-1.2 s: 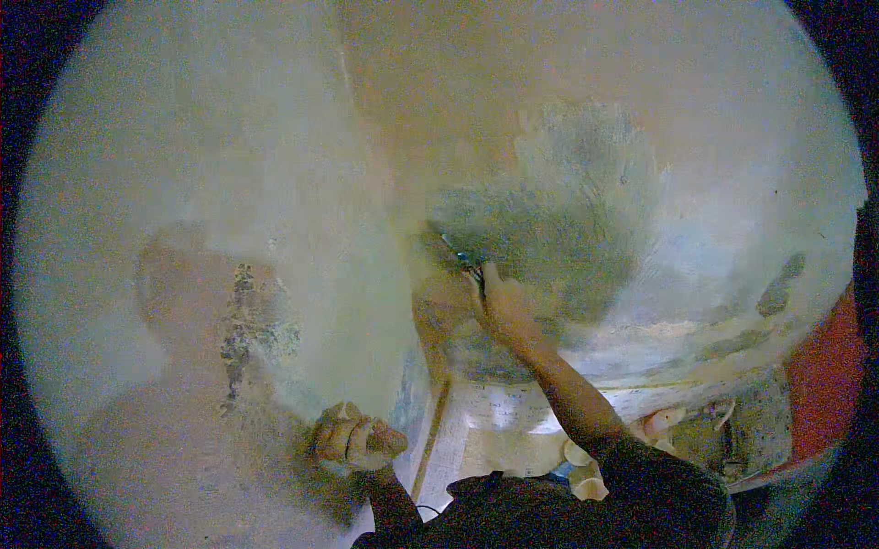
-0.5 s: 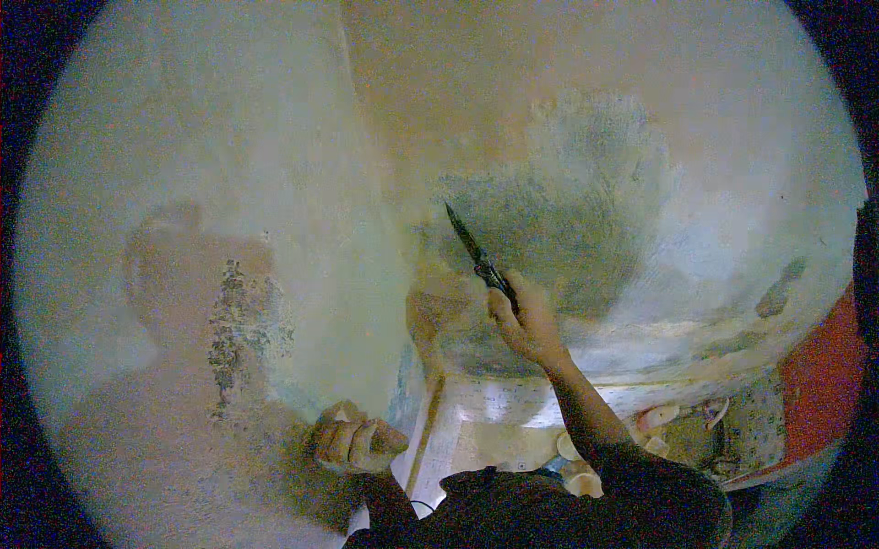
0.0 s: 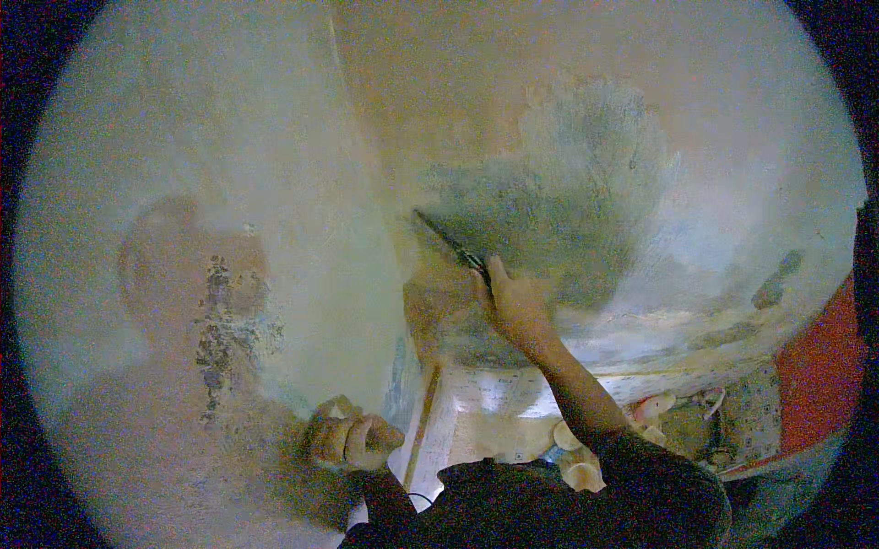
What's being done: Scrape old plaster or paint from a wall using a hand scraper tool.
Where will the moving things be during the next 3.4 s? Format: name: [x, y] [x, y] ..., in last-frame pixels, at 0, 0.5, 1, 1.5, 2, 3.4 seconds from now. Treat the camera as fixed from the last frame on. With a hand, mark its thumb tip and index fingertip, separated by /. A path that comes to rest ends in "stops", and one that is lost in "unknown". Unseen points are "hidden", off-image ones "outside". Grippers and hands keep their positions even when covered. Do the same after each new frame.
black folding knife: [460, 254] [471, 254] [466, 253] [464, 256] [464, 257] [473, 237]
left hand: [375, 424]/[365, 423] [387, 436]/[373, 433] stops

